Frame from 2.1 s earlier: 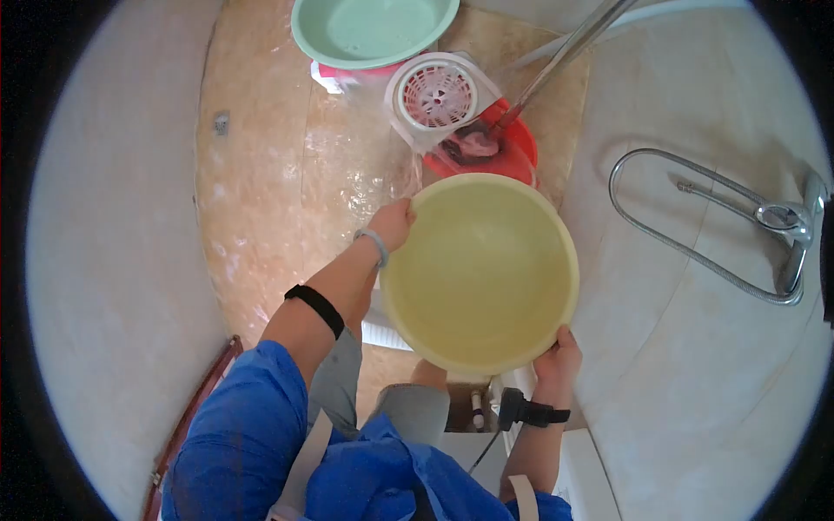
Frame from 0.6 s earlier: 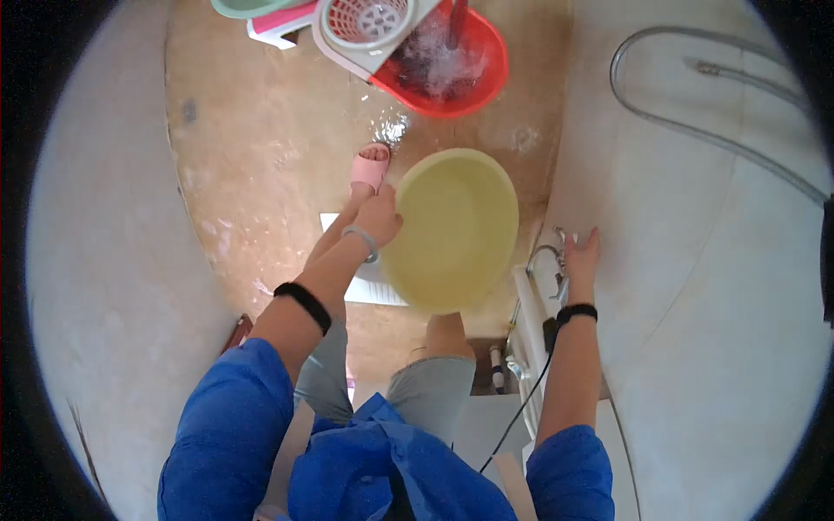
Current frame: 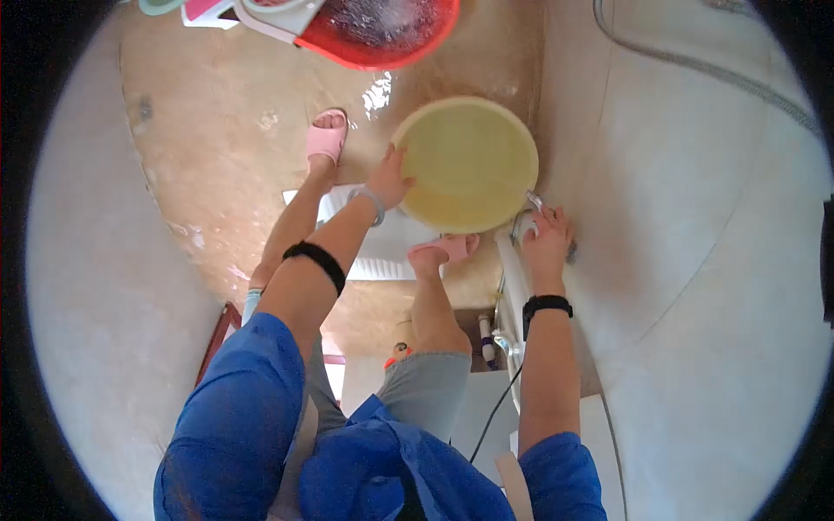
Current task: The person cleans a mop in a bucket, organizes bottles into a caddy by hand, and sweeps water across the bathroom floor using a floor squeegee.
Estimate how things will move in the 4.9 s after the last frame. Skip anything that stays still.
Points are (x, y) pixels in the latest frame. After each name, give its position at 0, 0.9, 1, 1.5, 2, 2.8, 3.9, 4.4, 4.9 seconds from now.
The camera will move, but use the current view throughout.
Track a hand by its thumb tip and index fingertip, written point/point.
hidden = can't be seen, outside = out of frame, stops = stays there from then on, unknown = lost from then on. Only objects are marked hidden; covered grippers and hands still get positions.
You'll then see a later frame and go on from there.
left hand: (410, 181)/(400, 146) (199, 369)/(203, 373) (208, 373)/(212, 377) (232, 406)/(237, 406) (224, 408)/(232, 405) (248, 431)/(258, 425) (183, 401)/(189, 399) (49, 294)/(50, 283) (111, 327)/(112, 316)

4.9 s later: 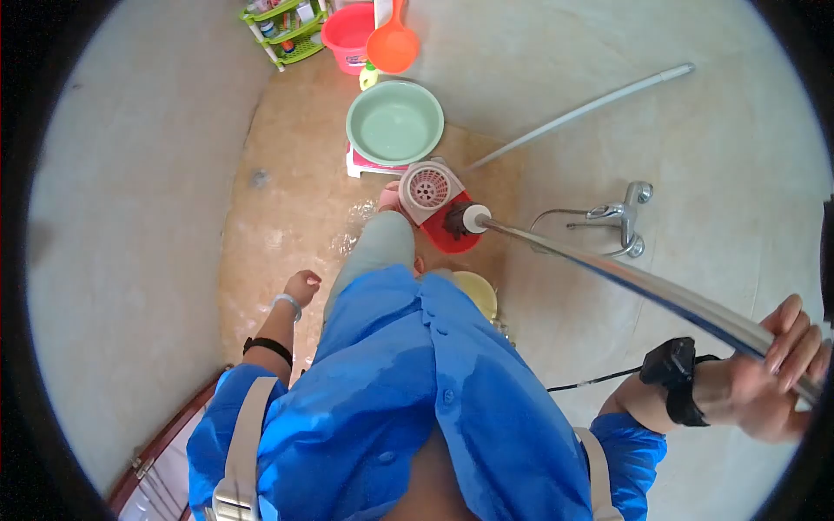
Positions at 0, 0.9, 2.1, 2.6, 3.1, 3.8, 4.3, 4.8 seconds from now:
string mop with steel handle: (599, 264) (553, 220) (514, 168) (459, 153) (488, 182) (504, 237) (481, 168) (503, 187)
left hand: (315, 286)/(316, 282) (266, 248)/(256, 250) (528, 196)/(542, 187) (451, 235)/(461, 224) (457, 240)/(460, 230) (483, 245)/(483, 247) (444, 231)/(445, 219) (480, 225)/(470, 220)

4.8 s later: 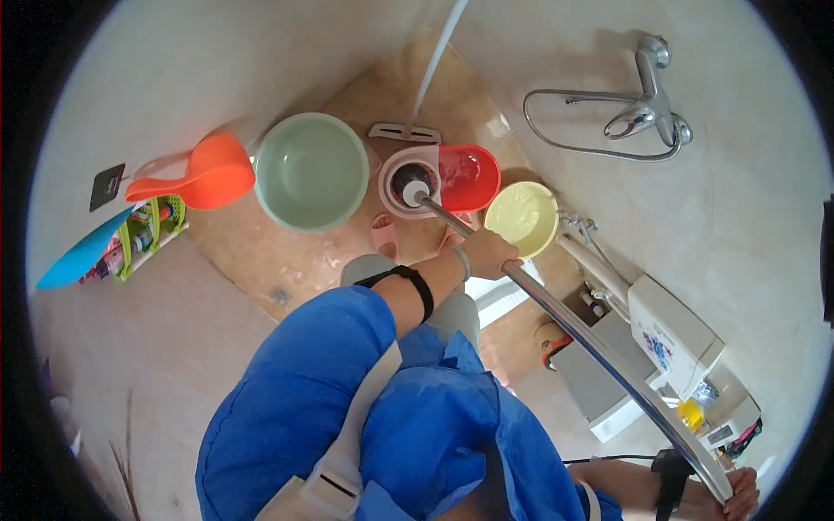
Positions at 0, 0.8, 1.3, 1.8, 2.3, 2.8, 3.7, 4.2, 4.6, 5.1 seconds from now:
string mop with steel handle: (528, 283) (250, 317) (301, 432) (314, 432) (326, 428) (338, 432) (339, 430) (326, 432) (325, 426) (309, 418)
red mop bucket with wringer: (439, 180) (439, 180) (436, 180) (442, 200) (434, 240) (417, 232) (448, 270) (464, 307) (427, 242) (436, 222)
left hand: (518, 266)/(503, 263) (324, 377)/(320, 396) (307, 385)/(313, 396) (311, 391)/(316, 400) (307, 391)/(312, 399) (306, 392)/(312, 399) (303, 395)/(309, 398) (307, 389)/(311, 396) (323, 384)/(325, 391) (343, 388)/(342, 401)

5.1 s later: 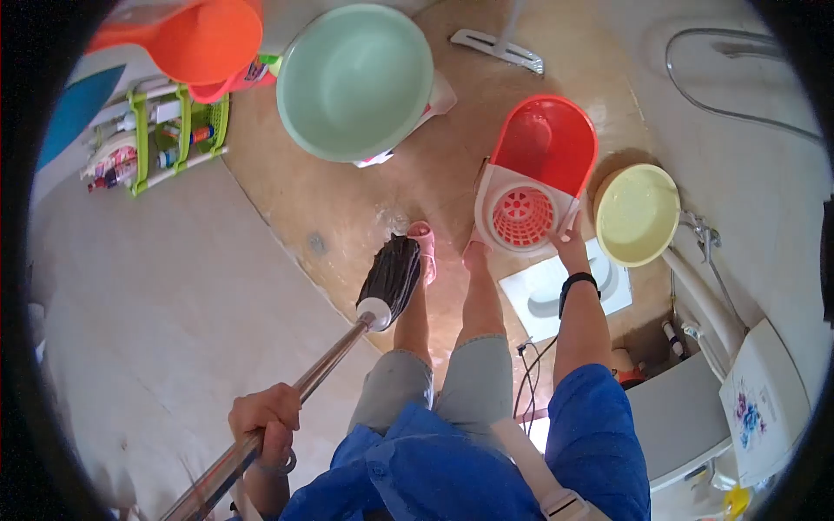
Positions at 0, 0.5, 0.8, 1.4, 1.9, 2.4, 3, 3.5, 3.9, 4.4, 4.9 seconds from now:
white floor squeegee: (508, 26) (508, 26) (508, 26) (508, 26) hidden outside outside (183, 387) (177, 388) (201, 356) (145, 329)
right hand: (552, 233)/(584, 211) (571, 354)/(580, 342) (581, 384)/(586, 372) (595, 412)/(597, 399) (584, 432)/(584, 421) (661, 387)/(665, 365) unknown

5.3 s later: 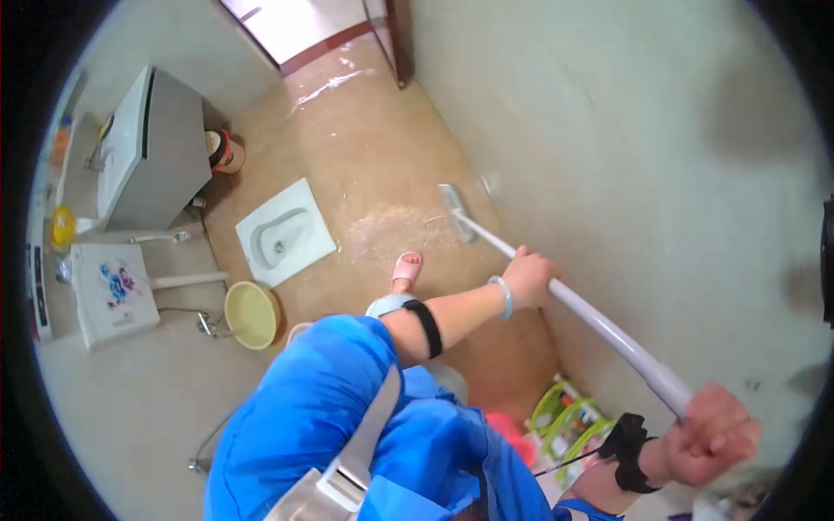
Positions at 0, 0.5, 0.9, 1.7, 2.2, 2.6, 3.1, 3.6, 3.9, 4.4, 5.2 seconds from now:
white floor squeegee: (567, 296) (366, 122) outside outside outside (264, 6) outside outside (417, 107) (398, 26) (385, 33)
wood-framed glass door: (391, 36) (391, 36) (391, 36) (391, 36) (391, 36) (391, 36) (391, 36) outside outside outside outside
left hand: (546, 290)/(550, 289) (396, 138)/(384, 150) (370, 5)/(361, 13) outside outside (276, 24)/(277, 27) outside outside outside (187, 25)/(190, 16) (172, 31)/(173, 24)

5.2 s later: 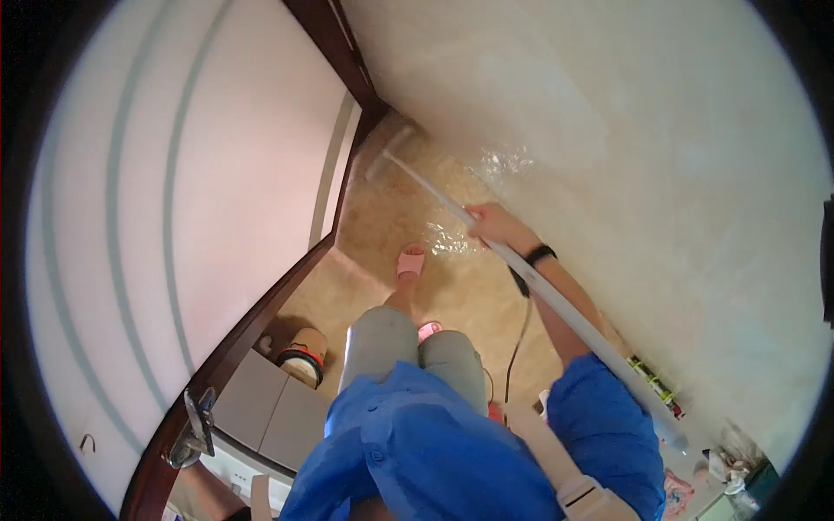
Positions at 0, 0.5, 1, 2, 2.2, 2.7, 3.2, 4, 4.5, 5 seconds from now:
white floor squeegee: (515, 260) (552, 399) (474, 465) (538, 425) (565, 437) (566, 452) (561, 468) (580, 468) (579, 492) (638, 484)
wood-framed glass door: (189, 208) (186, 183) (147, 249) (138, 350) (148, 363) (252, 331) (263, 322) (382, 326) stops
left hand: (175, 418)/(161, 410) (182, 428)/(170, 421) (186, 429)/(171, 421) outside outside outside outside outside (603, 449)/(614, 435) (622, 469)/(624, 466)
right hand: (477, 239)/(468, 219) (543, 378)/(547, 362) (469, 445)/(469, 447) (523, 404)/(522, 380) (560, 417)/(563, 400) (571, 429)/(571, 417) (569, 449)/(569, 445) (593, 449)/(595, 441) (590, 470)/(586, 464) (646, 519)/(646, 517)

